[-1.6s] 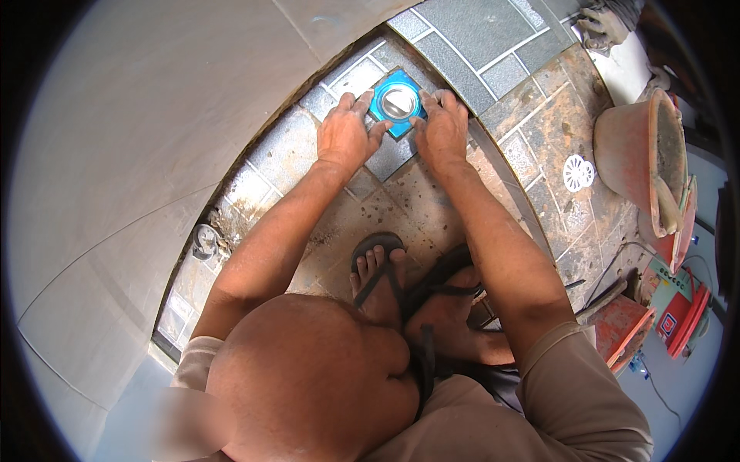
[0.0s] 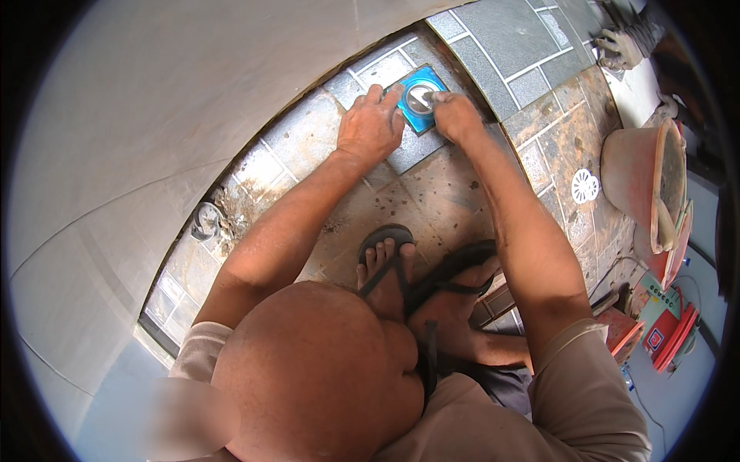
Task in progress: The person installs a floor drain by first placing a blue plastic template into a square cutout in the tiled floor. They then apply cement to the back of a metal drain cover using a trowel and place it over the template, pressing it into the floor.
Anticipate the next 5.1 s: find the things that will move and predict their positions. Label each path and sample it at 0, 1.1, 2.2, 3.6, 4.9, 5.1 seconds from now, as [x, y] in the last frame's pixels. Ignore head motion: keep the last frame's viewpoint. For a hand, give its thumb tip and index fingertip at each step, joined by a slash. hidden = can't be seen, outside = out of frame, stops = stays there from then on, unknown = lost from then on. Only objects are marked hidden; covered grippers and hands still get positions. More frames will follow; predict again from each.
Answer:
left hand: [398, 113]/[399, 88] [400, 115]/[387, 87] [386, 115]/[385, 94] [387, 113]/[385, 92] [410, 117]/[392, 86] [410, 119]/[391, 87]
right hand: [437, 101]/[430, 99] [459, 117]/[461, 104] [457, 115]/[454, 105] [457, 115]/[454, 104] [456, 110]/[448, 94] [455, 111]/[448, 93]

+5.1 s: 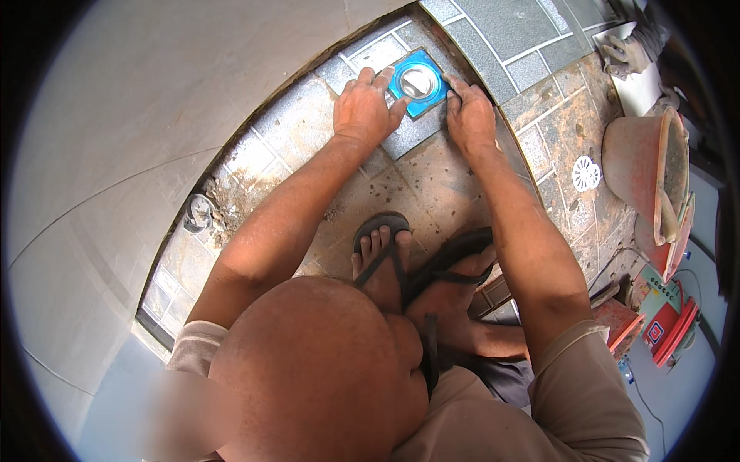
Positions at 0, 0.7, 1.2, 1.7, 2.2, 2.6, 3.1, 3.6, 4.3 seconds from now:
left hand: [405, 104]/[386, 72] [405, 100]/[387, 69] [405, 106]/[385, 72] [405, 108]/[384, 73] [404, 108]/[383, 71] [405, 107]/[385, 69] [403, 105]/[386, 70] [374, 106]/[369, 74] [361, 98]/[356, 71]
right hand: [452, 95]/[445, 77] [453, 99]/[443, 81] [455, 101]/[440, 82] [455, 102]/[439, 83] [456, 102]/[440, 81] [454, 101]/[439, 82] [452, 99]/[441, 82] [416, 63]/[419, 64] [404, 85]/[390, 74]

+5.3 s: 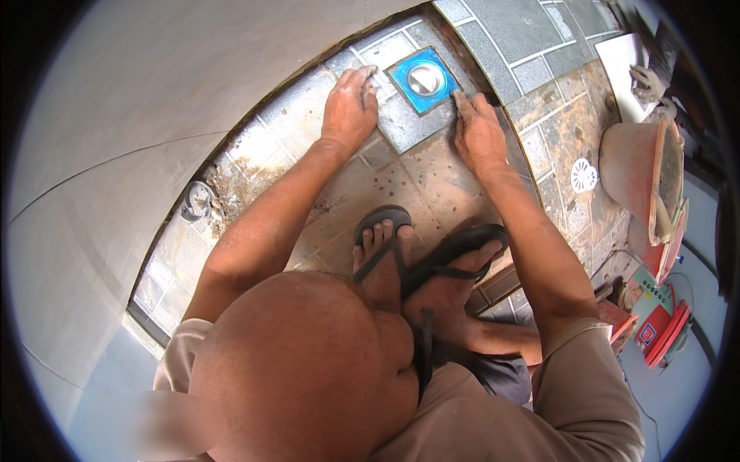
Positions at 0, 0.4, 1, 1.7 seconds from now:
left hand: [369, 90]/[373, 70] [370, 91]/[375, 73] [395, 92]/[392, 70] [388, 125]/[376, 133]
right hand: [467, 118]/[457, 99] [465, 112]/[454, 94] [458, 92]/[451, 73] [461, 166]/[468, 169]

